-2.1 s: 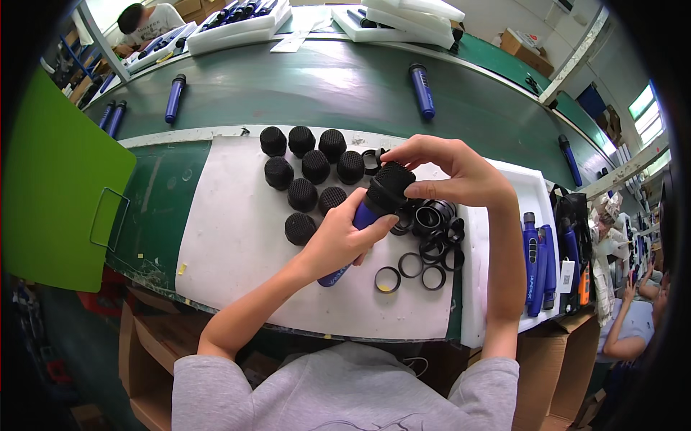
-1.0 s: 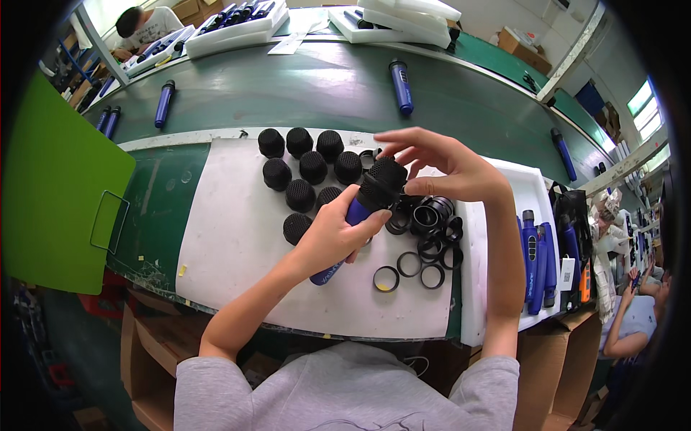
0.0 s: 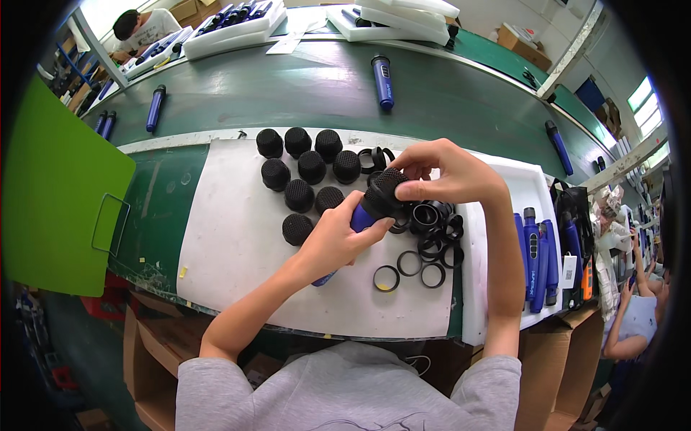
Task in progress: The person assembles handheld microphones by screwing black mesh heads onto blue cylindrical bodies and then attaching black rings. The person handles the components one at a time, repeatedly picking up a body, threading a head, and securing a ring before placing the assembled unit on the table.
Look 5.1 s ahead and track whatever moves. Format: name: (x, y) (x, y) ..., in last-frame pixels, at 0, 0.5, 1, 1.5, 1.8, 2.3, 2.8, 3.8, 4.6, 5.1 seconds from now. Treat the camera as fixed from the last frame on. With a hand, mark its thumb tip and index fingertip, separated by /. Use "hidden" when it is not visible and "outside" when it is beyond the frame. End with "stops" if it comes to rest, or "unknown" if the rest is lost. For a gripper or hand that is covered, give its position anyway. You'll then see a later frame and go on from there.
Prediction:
blue microphone with black mesh head: (360, 222) (357, 219) (357, 218) (359, 220) (359, 221) (358, 219) (357, 219) (356, 229) (363, 237) (358, 221)
left hand: (393, 224)/(374, 218) (387, 219)/(372, 214) (386, 220)/(372, 213) (391, 221)/(370, 217) (391, 223)/(371, 221) (388, 219)/(372, 219) (389, 218)/(368, 218) (389, 212)/(374, 225) (377, 212)/(389, 240) (383, 225)/(376, 221)
right hand: (398, 194)/(393, 176) (388, 187)/(398, 178) (394, 191)/(388, 171) (396, 191)/(383, 168) (396, 192)/(388, 168) (391, 196)/(387, 172) (377, 188)/(390, 181) (384, 190)/(382, 176) (369, 179)/(345, 160) (356, 156)/(352, 150)

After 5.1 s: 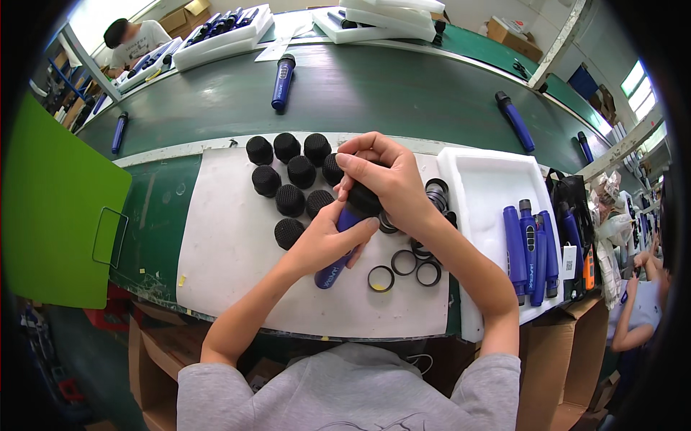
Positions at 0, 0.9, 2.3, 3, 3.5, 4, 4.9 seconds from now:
blue microphone with black mesh head: (349, 223) (349, 244) (350, 233) (347, 232) (344, 243) (346, 242) (346, 223)
left hand: (374, 225)/(368, 222) (375, 256)/(374, 254) (373, 247)/(367, 224) (373, 247)/(367, 231) (364, 259)/(373, 248) (373, 258)/(372, 244) (327, 185)/(358, 197)
right hand: (342, 159)/(339, 153) (347, 171)/(336, 156) (332, 183)/(331, 162) (339, 176)/(344, 165) (335, 183)/(332, 164) (331, 190)/(326, 165) (342, 152)/(356, 155)

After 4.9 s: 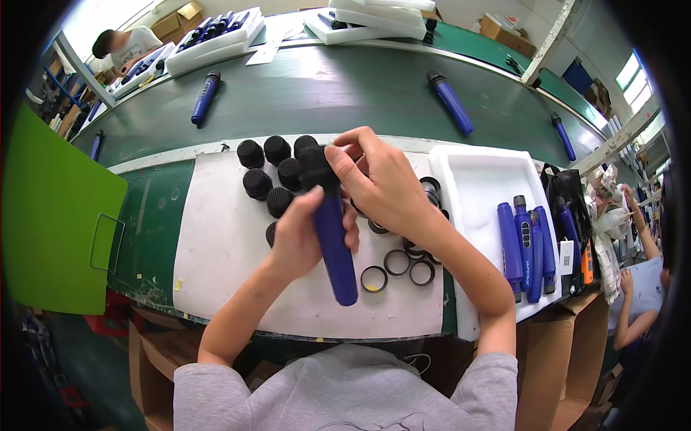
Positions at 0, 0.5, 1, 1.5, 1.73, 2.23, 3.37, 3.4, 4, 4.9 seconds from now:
blue microphone with black mesh head: (331, 224) (319, 199) (384, 101) (458, 102) (453, 102) (453, 103) (410, 105) stops
left hand: (316, 187)/(347, 198) (288, 170)/(309, 154) (294, 176)/(319, 165) (335, 203)/(335, 193) (334, 203)/(335, 195) (342, 209)/(341, 202) (344, 214)/(341, 206) (344, 214)/(341, 206) (346, 215)/(345, 207) (322, 207)/(328, 187)
right hand: (328, 153)/(344, 156) (319, 221)/(320, 162) (382, 135)/(395, 110) (453, 120)/(468, 104) (451, 119)/(465, 107) (454, 120)/(468, 107) (404, 187)/(418, 168) (400, 203)/(414, 181) (394, 201)/(392, 198) (382, 166)/(366, 162)

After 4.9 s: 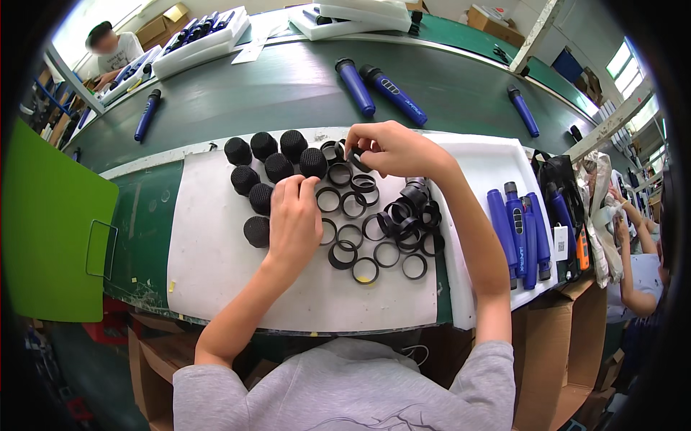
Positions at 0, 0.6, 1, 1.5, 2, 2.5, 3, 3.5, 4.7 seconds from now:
blue microphone body: (517, 228) (517, 228) (517, 228) (517, 228) (517, 228) (516, 216) (514, 204) (512, 192) (509, 155)
black mesh microphone head: hidden (325, 231) (322, 217) (325, 220) (325, 221) (326, 222) (327, 223) stops
black plastic ring: (360, 161) (382, 136) (381, 131) (449, 146) (493, 159) (496, 158) (496, 165) (489, 137) (518, 96)
left hand: (311, 201)/(316, 181) (332, 201)/(336, 212) (334, 207)/(330, 210) (339, 210)/(334, 211) (341, 213)/(336, 213) (343, 215)/(337, 214) stops
right hand: (369, 157)/(352, 154) (384, 135)/(378, 141) (394, 132)/(377, 138) (523, 165)/(512, 167) (497, 157)/(487, 169) (501, 156)/(491, 167) (499, 159)/(490, 171) (492, 137)/(485, 145) (520, 94)/(517, 91)

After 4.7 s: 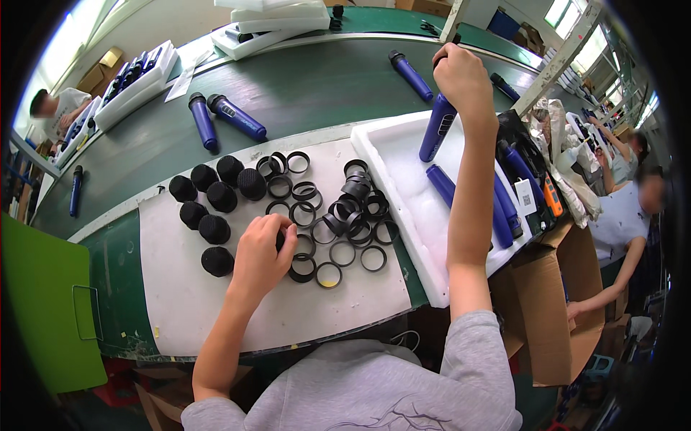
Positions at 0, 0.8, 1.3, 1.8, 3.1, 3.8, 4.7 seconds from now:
blue microphone body: (438, 124) (274, 243) (270, 238) (226, 210) (233, 209) (250, 217) (235, 234)
black mesh microphone head: (280, 240) (284, 250) (288, 246) (249, 232) (250, 231) (262, 244) (256, 259)
black plastic ring: (441, 62) (261, 220) (273, 229) (212, 199) (218, 203) (230, 207) (214, 229)
left hand: (293, 229)/(288, 229) (320, 250)/(294, 203) (317, 243)/(296, 220) (280, 213)/(267, 208) (276, 209)/(267, 209) (289, 230)/(280, 215) (282, 243)/(266, 227)
right hand: (442, 60)/(440, 58) (273, 208)/(238, 211) (274, 192)/(242, 187) (294, 194)/(307, 191) (310, 273)/(332, 261) (277, 188)/(284, 204) (278, 249)/(235, 226)

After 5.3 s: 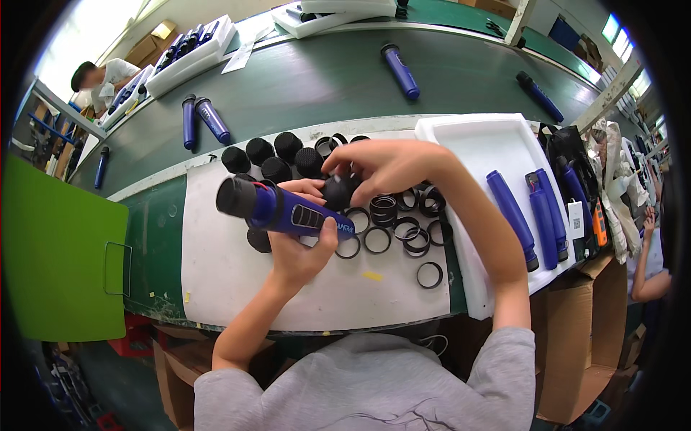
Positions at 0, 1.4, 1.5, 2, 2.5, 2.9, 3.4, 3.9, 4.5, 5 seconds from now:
blue microphone body: (289, 212) (327, 201) (326, 201) (335, 210) (314, 223) (317, 226) (318, 228) (314, 226) stops
black mesh microphone head: (338, 191) (308, 119) (306, 116) (314, 151) (294, 177) (301, 186) (306, 188) (306, 183) (306, 178) (303, 176)
black plastic ring: (273, 207) (327, 188) (326, 187) (339, 196) hidden hidden hidden hidden hidden hidden
left hand: (333, 221)/(316, 201) (350, 210)/(341, 202) (348, 208)/(339, 200) (358, 217)/(350, 202) (333, 213)/(311, 173) (339, 216)/(327, 187) (342, 218)/(325, 185) (334, 214)/(323, 180) (333, 212)/(324, 179) (324, 203)/(324, 189)
right hand: (361, 200)/(330, 169) (326, 116)/(322, 105) (321, 123)/(326, 102) (337, 175)/(317, 130) (321, 200)/(295, 157) (323, 201)/(288, 153) (319, 206)/(301, 152) (317, 208)/(306, 149) (312, 203)/(309, 148) (305, 201)/(310, 145)

